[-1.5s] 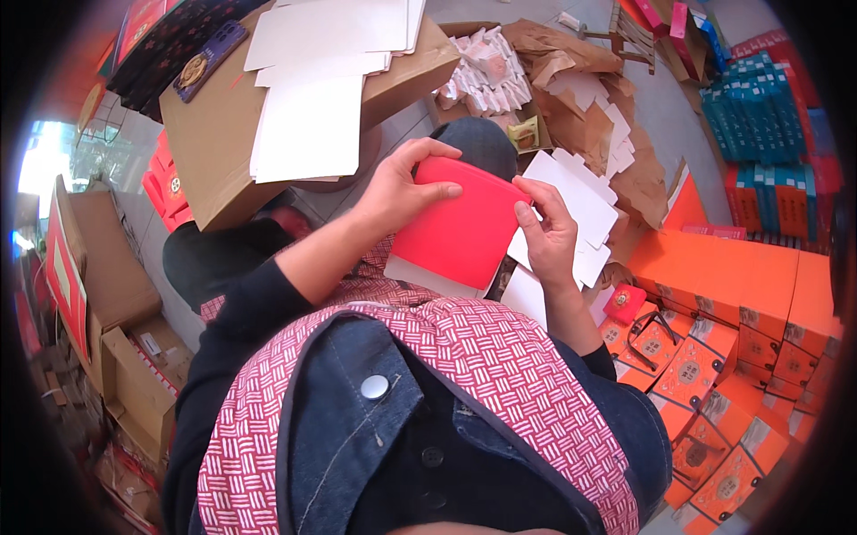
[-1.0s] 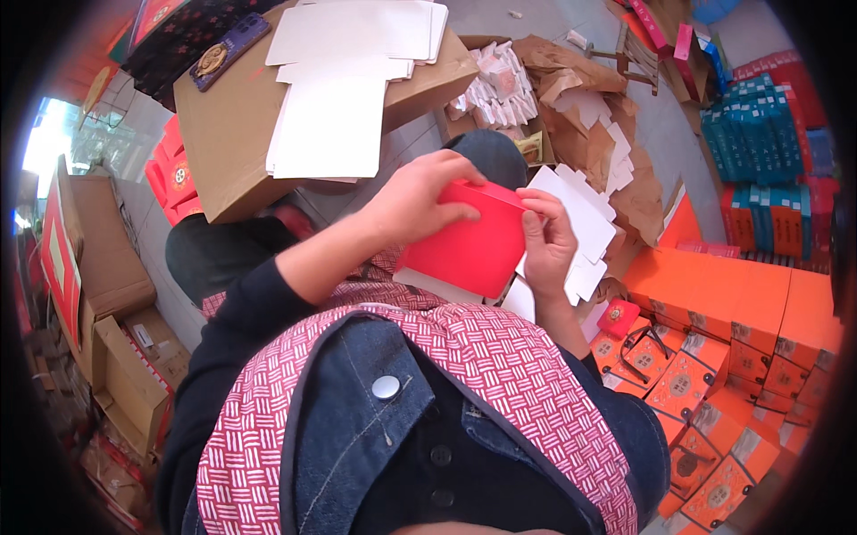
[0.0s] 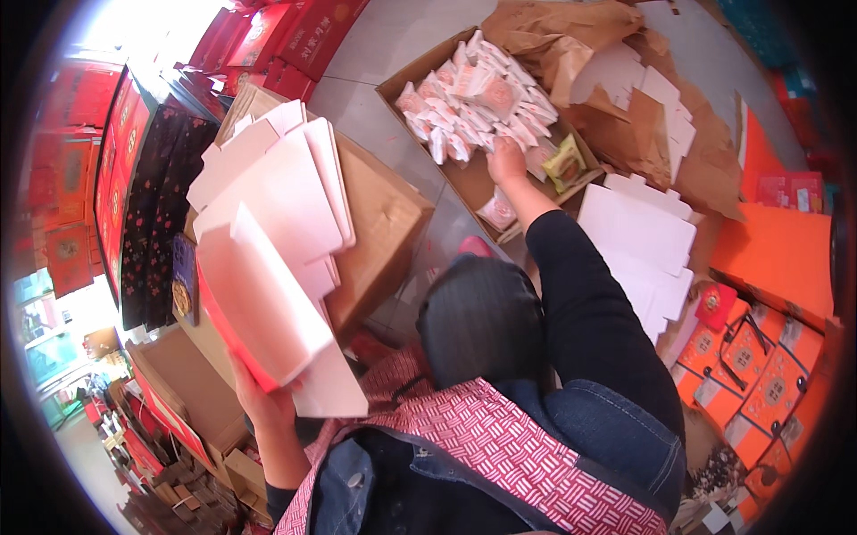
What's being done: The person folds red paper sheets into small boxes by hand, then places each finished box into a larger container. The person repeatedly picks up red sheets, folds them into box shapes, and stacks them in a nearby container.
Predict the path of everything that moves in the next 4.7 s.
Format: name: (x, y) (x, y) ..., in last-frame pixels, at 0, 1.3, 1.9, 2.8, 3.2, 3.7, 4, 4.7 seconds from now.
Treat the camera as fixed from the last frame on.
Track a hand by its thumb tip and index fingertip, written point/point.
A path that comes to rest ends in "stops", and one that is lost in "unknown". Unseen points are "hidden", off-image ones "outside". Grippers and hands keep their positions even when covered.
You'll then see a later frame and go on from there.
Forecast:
red paper box: (265, 305) (236, 384) (224, 330) (259, 361) (260, 361) (274, 363) (269, 374) (289, 375)
left hand: (230, 352)/(259, 331) (268, 410)/(265, 365) (211, 343)/(180, 326) (236, 355)/(227, 320) (232, 352)/(214, 316) (249, 351)/(234, 316) (252, 350)/(236, 314) (256, 361)/(240, 323)
right hand: (489, 150)/(495, 138) (246, 423)/(227, 358) (227, 305)/(195, 269) (225, 316)/(222, 255) (233, 319)/(222, 251) (253, 310)/(235, 254) (223, 318)/(236, 318) (275, 320)/(256, 299)

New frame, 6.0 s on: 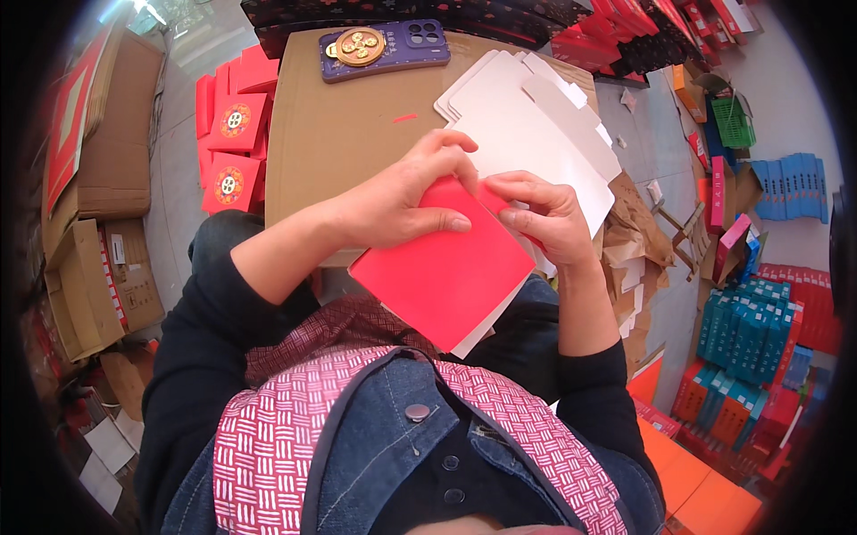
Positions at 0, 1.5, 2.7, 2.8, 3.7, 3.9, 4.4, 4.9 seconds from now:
red paper box: (445, 265) (449, 236) (441, 282) (442, 279) (470, 195) (486, 196) (179, 136) (294, 123)
left hand: (464, 229)/(468, 194) (460, 184)/(463, 112) (411, 185)/(451, 206) (416, 181)/(452, 206) (434, 174)/(457, 119) (455, 241)/(470, 112) (145, 170)/(151, 149) (273, 135)/(264, 127)
right hand: (505, 216)/(489, 185) (528, 207)/(520, 190) (530, 230)/(504, 213) (531, 229)/(505, 216) (552, 174)/(531, 163) (571, 172)/(545, 150) (589, 175)/(581, 141) (577, 212)/(574, 180)

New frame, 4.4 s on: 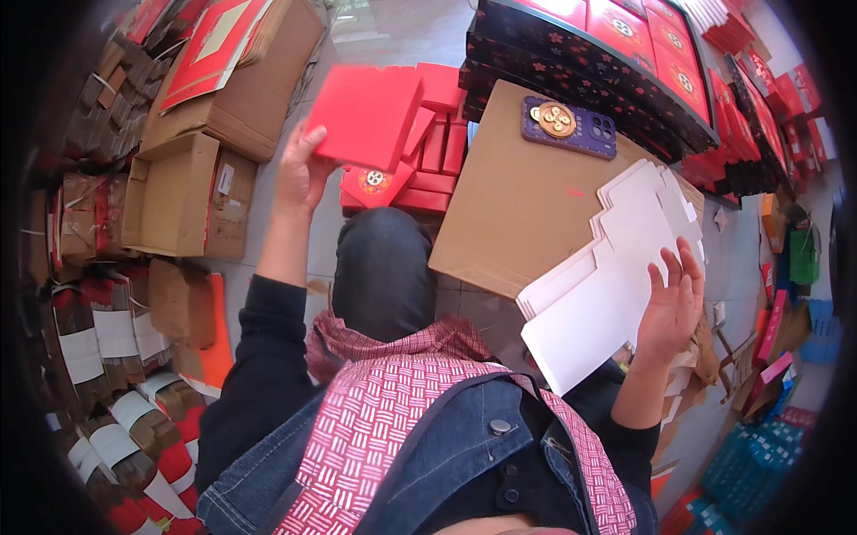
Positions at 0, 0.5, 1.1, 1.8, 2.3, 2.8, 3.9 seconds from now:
red paper box: (364, 116) (445, 149) (445, 145) (440, 144) (429, 135) stops
red and white foldable paper box: (619, 274) (619, 274) (619, 274) (619, 274) (619, 274) (608, 299) (623, 282)
left hand: (324, 129)/(329, 113) (427, 153)/(417, 141) (421, 148)/(422, 141) (416, 145)/(415, 138) (389, 149)/(389, 140) (459, 262)/(464, 249) (529, 317)/(544, 306)
right hand: (685, 277)/(686, 250) (669, 302)/(673, 278) (644, 282)/(647, 257) (614, 271)/(613, 250) (600, 314)/(615, 290) (527, 386)/(553, 365) (565, 378)/(576, 379)

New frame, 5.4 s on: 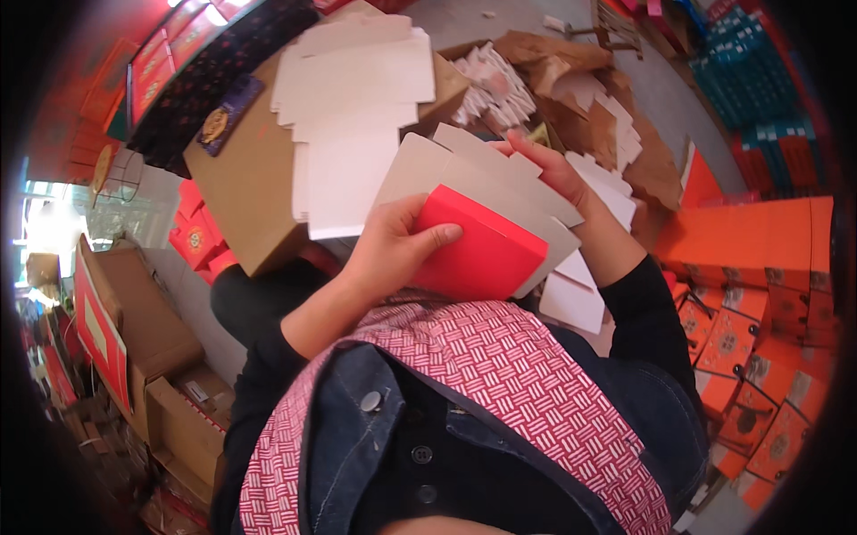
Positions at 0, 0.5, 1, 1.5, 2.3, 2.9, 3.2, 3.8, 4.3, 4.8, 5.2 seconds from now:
red and white foldable paper box: (479, 225) (479, 246) (481, 245) (467, 254) (471, 255) (468, 257) (470, 257) (461, 201) (484, 242) (490, 247) (483, 243)
left hand: (455, 229)/(454, 210) (466, 239)/(463, 197) (471, 255)/(457, 220) (466, 252)/(450, 221) (463, 230)/(467, 229) (451, 224)/(459, 223) (452, 224)/(460, 223) (433, 196)/(380, 137) (444, 189)/(465, 181) (459, 197)/(468, 194) (459, 205)/(441, 168)
right hand: (505, 137)/(466, 155) (514, 220)/(483, 192) (506, 222)/(486, 187) (499, 226)/(471, 200) (501, 226)/(471, 205) (504, 237)/(472, 211) (513, 250)/(482, 227) (528, 218)/(530, 162) (546, 204)/(534, 193) (503, 199)/(497, 190) (501, 195)/(480, 176)

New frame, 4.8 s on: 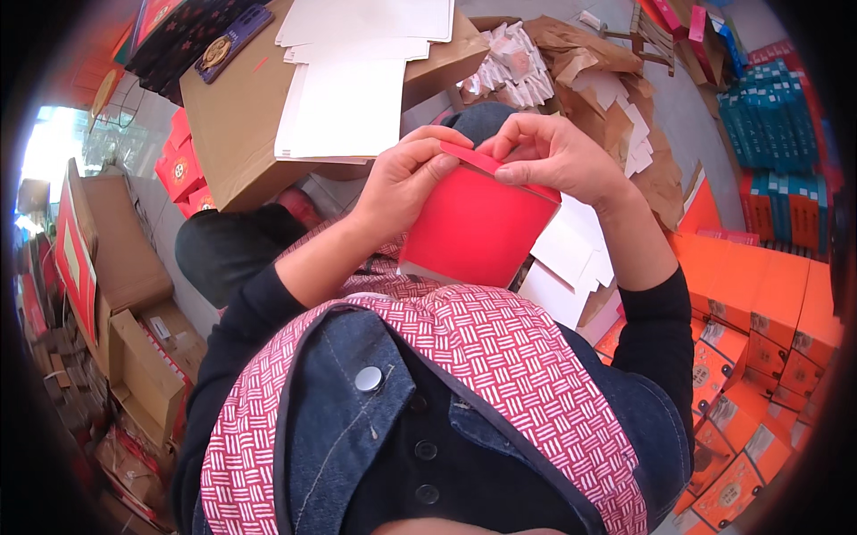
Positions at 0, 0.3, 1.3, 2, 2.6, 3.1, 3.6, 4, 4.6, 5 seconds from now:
red and white foldable paper box: (478, 221) (470, 214) (481, 226) (473, 222) (474, 227) (346, 68) (284, 130) (326, 111) (272, 68) (301, 85)
pink and white snack packet: hidden hidden hidden hidden hidden hidden (477, 155) (515, 113) hidden hidden
left hand: (454, 159)/(464, 159) (453, 168)/(439, 125) (514, 187)/(516, 174) (532, 191)/(535, 180) (473, 200)/(479, 166) (276, 52)/(300, 58) (232, 110)/(259, 109) (254, 101)/(282, 99) (231, 121)/(258, 88) (261, 86)/(243, 47)
right hand: (502, 170)/(497, 160) (500, 167)/(481, 142) (544, 176)/(527, 159) (549, 176)/(535, 167) (531, 214)/(528, 191) (581, 114)/(575, 108) (475, 154)/(491, 150) (519, 112)/(526, 114) (318, 64)/(356, 14) (342, 39)/(352, 3)

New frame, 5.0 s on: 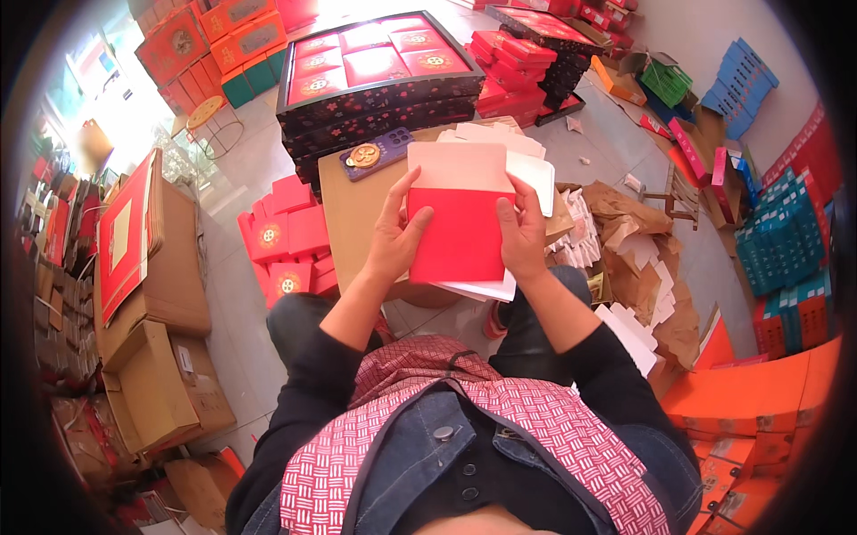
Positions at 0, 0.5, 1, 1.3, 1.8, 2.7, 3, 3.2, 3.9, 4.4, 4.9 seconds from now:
red and white foldable paper box: (458, 225) (516, 342) (532, 347) (524, 347) (526, 349) (528, 346) (528, 345) (531, 345) (524, 348) (521, 350) (518, 353)
left hand: (428, 212)/(416, 172) (507, 331)/(498, 309) (523, 338)/(515, 314) (518, 334)/(511, 309) (521, 334)/(514, 310) (527, 339)/(514, 302) (524, 337)/(507, 299) (520, 333)/(522, 313) (523, 327)/(514, 312) (517, 327)/(509, 316) (520, 334)/(513, 319)
right hand: (498, 202)/(504, 174) (571, 320)/(552, 321) (591, 297)/(579, 273) (558, 322)/(552, 284) (578, 311)/(558, 313) (547, 315)/(531, 295) (548, 319)/(532, 298) (548, 318)/(532, 299) (537, 317)/(522, 304) (570, 312)/(563, 301) (569, 318)/(560, 305)

